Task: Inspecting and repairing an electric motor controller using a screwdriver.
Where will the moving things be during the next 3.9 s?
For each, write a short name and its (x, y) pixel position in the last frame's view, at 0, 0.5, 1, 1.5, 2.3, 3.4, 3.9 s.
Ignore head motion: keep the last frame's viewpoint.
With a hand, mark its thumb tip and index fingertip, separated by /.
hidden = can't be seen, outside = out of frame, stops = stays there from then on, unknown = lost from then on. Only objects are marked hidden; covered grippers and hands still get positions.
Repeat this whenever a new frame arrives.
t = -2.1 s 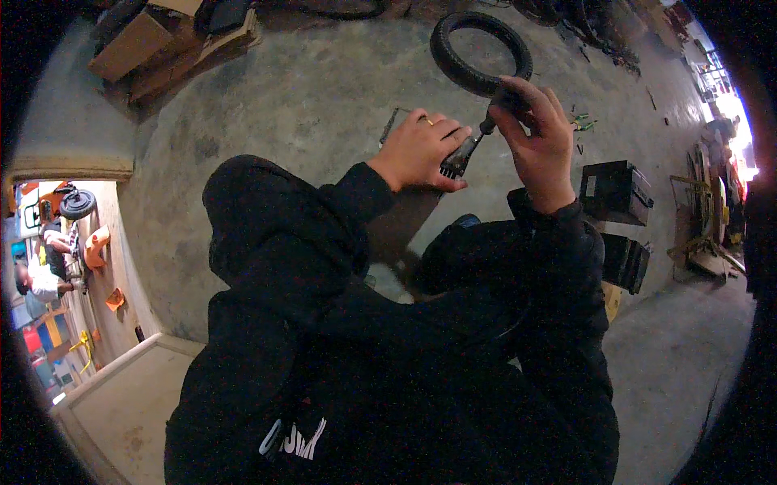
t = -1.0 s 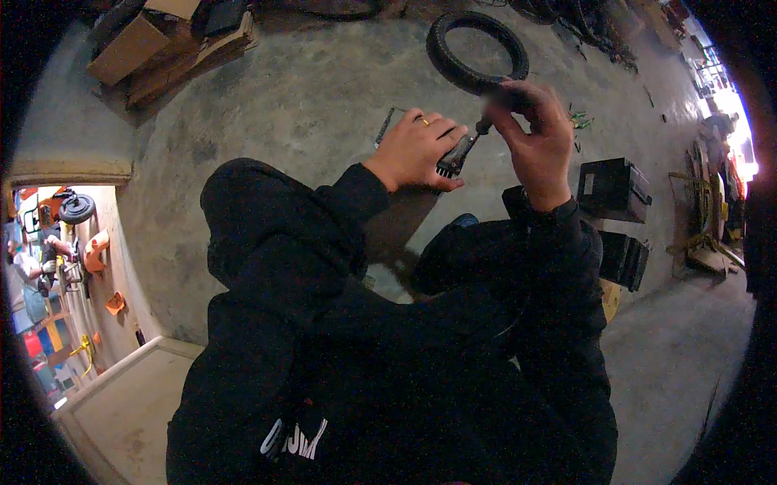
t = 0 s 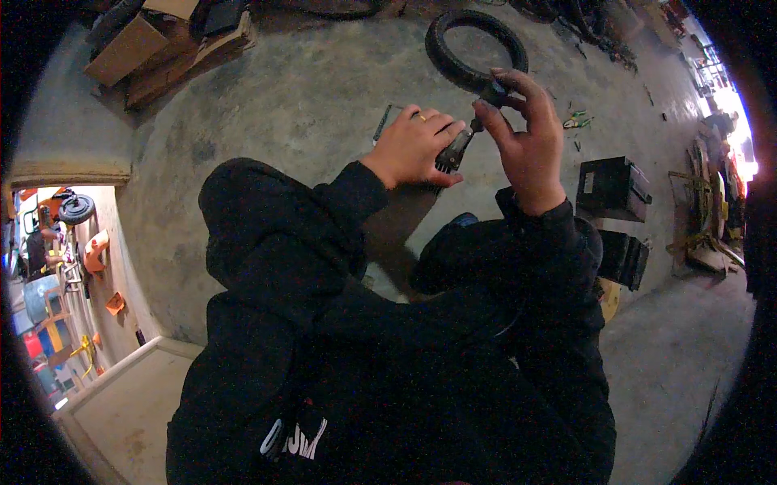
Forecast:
right hand: (479, 102)/(501, 75) (479, 111)/(483, 78) (476, 103)/(493, 68) (479, 104)/(485, 70) (477, 105)/(489, 75) (482, 101)/(503, 80) (482, 111)/(497, 86)

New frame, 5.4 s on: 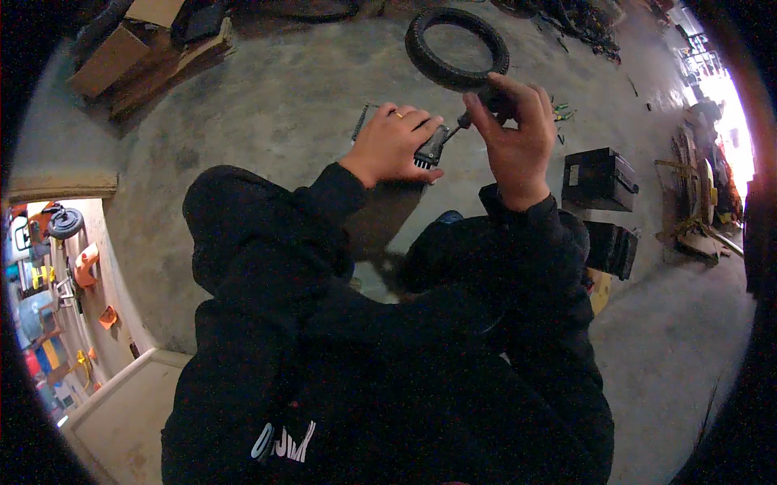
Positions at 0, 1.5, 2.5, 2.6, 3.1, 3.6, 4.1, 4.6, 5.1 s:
right hand: (468, 101)/(490, 77) (463, 113)/(478, 71) (453, 106)/(463, 67) (453, 104)/(459, 66) (458, 95)/(468, 59) (459, 105)/(459, 69) (460, 97)/(472, 63) (460, 101)/(457, 68) (453, 95)/(466, 66)

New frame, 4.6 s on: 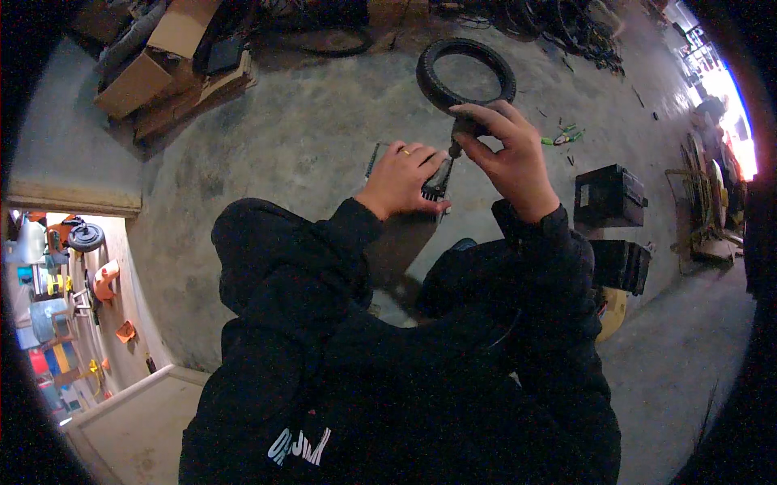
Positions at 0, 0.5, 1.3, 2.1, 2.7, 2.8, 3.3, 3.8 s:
right hand: (462, 136)/(458, 106) (457, 131)/(466, 103) (462, 130)/(461, 103) (456, 134)/(449, 103) stops

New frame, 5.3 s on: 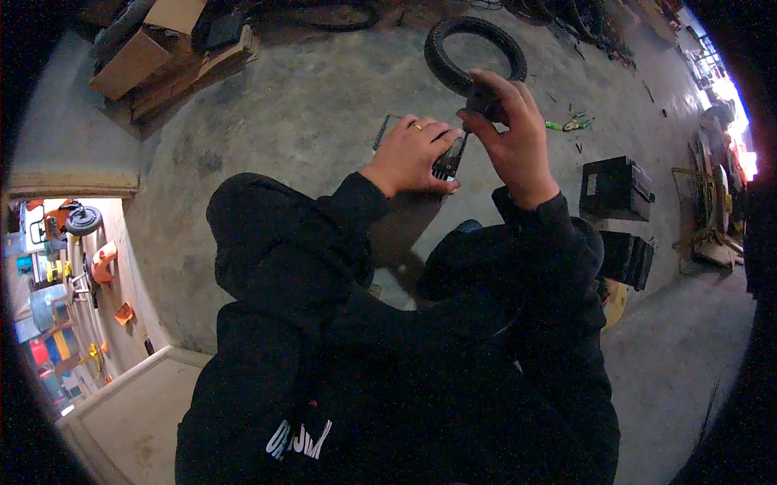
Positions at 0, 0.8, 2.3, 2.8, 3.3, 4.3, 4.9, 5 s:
right hand: (464, 114)/(475, 71) (471, 118)/(464, 77) (459, 116)/(461, 74) (460, 117)/(460, 73) (462, 116)/(464, 73) (462, 117)/(459, 78) (467, 108)/(473, 70) (462, 111)/(464, 69)

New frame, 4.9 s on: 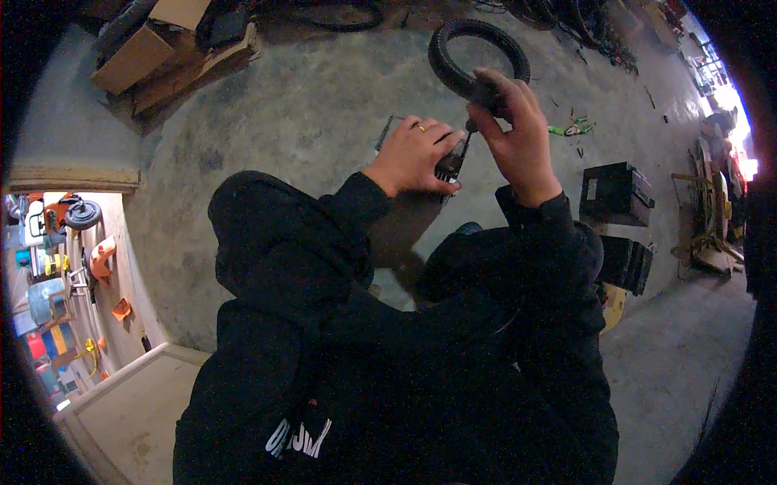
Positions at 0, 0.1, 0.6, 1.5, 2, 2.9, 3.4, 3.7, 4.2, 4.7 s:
black-handled screwdriver: (472, 122) (467, 123) (468, 123) (470, 121) (469, 121) (477, 112) (491, 109) (486, 109) stops
right hand: (471, 109)/(478, 72) (466, 112)/(469, 71) (463, 117)/(467, 77) (471, 112)/(475, 71) (474, 113)/(473, 71) (465, 120)/(487, 66) (479, 111)/(519, 64) (470, 114)/(505, 66) (477, 113)/(509, 68) (473, 112)/(497, 61)

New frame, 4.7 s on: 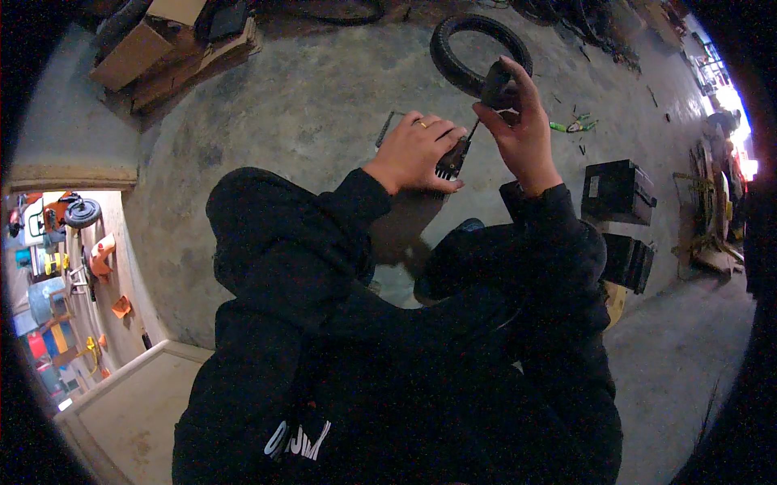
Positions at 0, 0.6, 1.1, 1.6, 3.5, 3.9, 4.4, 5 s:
right hand: (477, 108)/(502, 57) (472, 105)/(487, 60) (478, 92)/(483, 61) (489, 91)/(493, 60) (516, 49)/(495, 58) (517, 52)/(488, 63) stops

